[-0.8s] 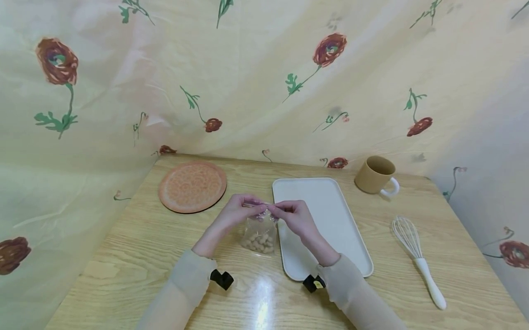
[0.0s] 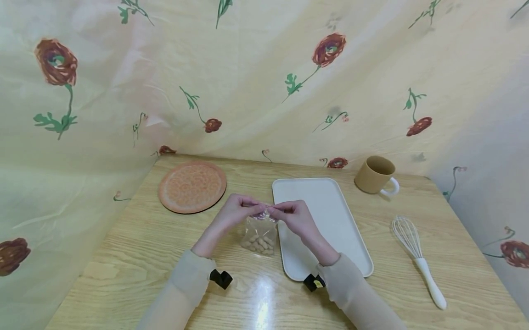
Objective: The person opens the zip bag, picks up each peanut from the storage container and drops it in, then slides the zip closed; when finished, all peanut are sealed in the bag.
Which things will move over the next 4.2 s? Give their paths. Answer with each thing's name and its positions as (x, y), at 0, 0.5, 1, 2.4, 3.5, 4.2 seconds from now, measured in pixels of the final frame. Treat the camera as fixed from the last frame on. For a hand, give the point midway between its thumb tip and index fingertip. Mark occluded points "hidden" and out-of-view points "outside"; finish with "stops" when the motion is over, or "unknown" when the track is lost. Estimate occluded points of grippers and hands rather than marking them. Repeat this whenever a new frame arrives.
left hand: (274, 207) (273, 208) (274, 209) (273, 211) (256, 208) (255, 207)

